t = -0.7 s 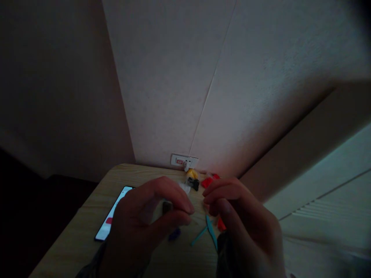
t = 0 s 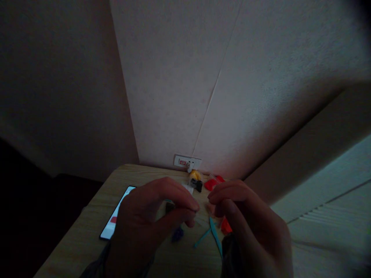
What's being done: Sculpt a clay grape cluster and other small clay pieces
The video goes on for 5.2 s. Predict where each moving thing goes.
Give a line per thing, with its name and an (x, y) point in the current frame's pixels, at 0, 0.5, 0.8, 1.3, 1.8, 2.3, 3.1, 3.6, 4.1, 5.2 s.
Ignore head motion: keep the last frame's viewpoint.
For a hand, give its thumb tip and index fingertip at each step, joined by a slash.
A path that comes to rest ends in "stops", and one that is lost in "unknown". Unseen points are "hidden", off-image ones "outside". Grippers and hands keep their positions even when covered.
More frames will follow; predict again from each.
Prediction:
small dark clay piece: hidden hidden hidden hidden (201, 226) (203, 219) (203, 219) (203, 224) (201, 219) hidden
left hand: (196, 208)/(197, 215) (194, 203)/(192, 211) (193, 201)/(193, 210) (201, 209)/(199, 217) (207, 226)/(201, 228) (199, 217)/(205, 221) (198, 221)/(204, 225) (199, 222)/(198, 226) (195, 222)/(196, 224) (197, 217)/(190, 216)
right hand: (222, 200)/(211, 208) (224, 203)/(213, 209) (217, 209)/(209, 209) (200, 216)/(203, 207) (203, 225)/(196, 228) (210, 223)/(207, 229) (209, 222)/(207, 226) (204, 223)/(202, 224) (203, 212)/(198, 218) (206, 219)/(200, 209)

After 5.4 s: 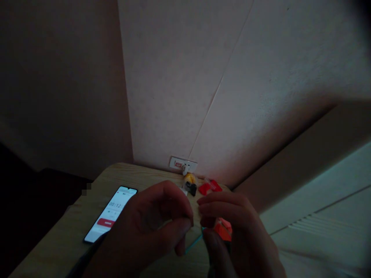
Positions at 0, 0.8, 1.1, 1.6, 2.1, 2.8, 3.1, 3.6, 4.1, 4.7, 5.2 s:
small dark clay piece: hidden (195, 221) (197, 221) (199, 223) (197, 225) (199, 226) stops
left hand: (191, 224)/(186, 223) (199, 219)/(207, 233) (198, 217)/(200, 234) (200, 222)/(195, 233) (195, 225)/(187, 236) (198, 224)/(190, 234) (198, 221)/(188, 236) (203, 227)/(190, 235) (201, 223)/(185, 236) (204, 226)/(196, 236) (197, 222)/(190, 236)
right hand: (204, 225)/(199, 216) (200, 222)/(194, 216) (200, 221)/(195, 221) (201, 221)/(197, 226) (202, 226)/(197, 229) (203, 225)/(198, 228) (203, 225)/(198, 231) (204, 227)/(199, 232) (203, 230)/(198, 233) (205, 230)/(201, 235) (204, 229)/(200, 235)

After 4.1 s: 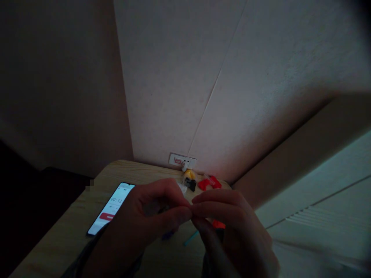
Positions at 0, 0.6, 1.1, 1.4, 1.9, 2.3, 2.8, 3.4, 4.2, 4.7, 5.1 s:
left hand: (194, 210)/(179, 223) (196, 213)/(189, 222) (191, 209)/(184, 223) (194, 213)/(191, 223) (195, 212)/(191, 221) (194, 212)/(191, 220) (194, 211)/(188, 218) (196, 215)/(190, 221) (196, 218)/(191, 222) (194, 214)/(188, 223) (195, 219)/(190, 223)

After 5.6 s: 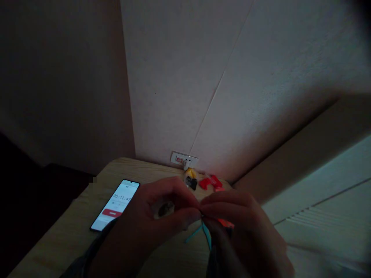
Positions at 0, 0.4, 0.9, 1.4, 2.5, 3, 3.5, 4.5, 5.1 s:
left hand: (199, 210)/(195, 218) (200, 213)/(196, 216) (199, 209)/(194, 217) (201, 212)/(196, 219) (197, 209)/(195, 216) (199, 214)/(199, 219) (200, 217)/(199, 220) (209, 225)/(204, 229) (214, 222)/(199, 231)
right hand: (206, 218)/(202, 217) (207, 214)/(204, 216) (203, 216)/(200, 217) (206, 215)/(203, 218) (208, 212)/(207, 215) (210, 216)/(200, 215) (211, 219)/(199, 214) (204, 225)/(198, 217) (200, 230)/(192, 222)

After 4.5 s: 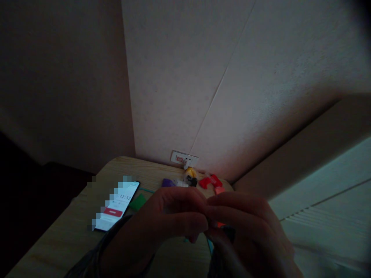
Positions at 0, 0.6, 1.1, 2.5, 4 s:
left hand: (212, 224)/(207, 228) (217, 220)/(201, 230) (213, 219)/(206, 227) (213, 221)/(206, 222) (215, 215)/(209, 224)
right hand: (207, 223)/(201, 216) (202, 229)/(195, 221) (206, 224)/(202, 218) stops

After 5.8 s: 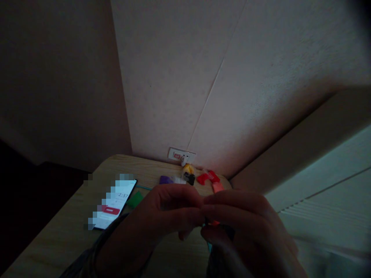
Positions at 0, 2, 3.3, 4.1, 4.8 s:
left hand: (211, 213)/(200, 225) (207, 219)/(204, 216) (204, 213)/(198, 223) (203, 212)/(199, 218) (203, 215)/(200, 220)
right hand: (208, 228)/(203, 213) (215, 222)/(214, 218) (211, 224)/(204, 222) (210, 220)/(204, 217) (212, 221)/(205, 219)

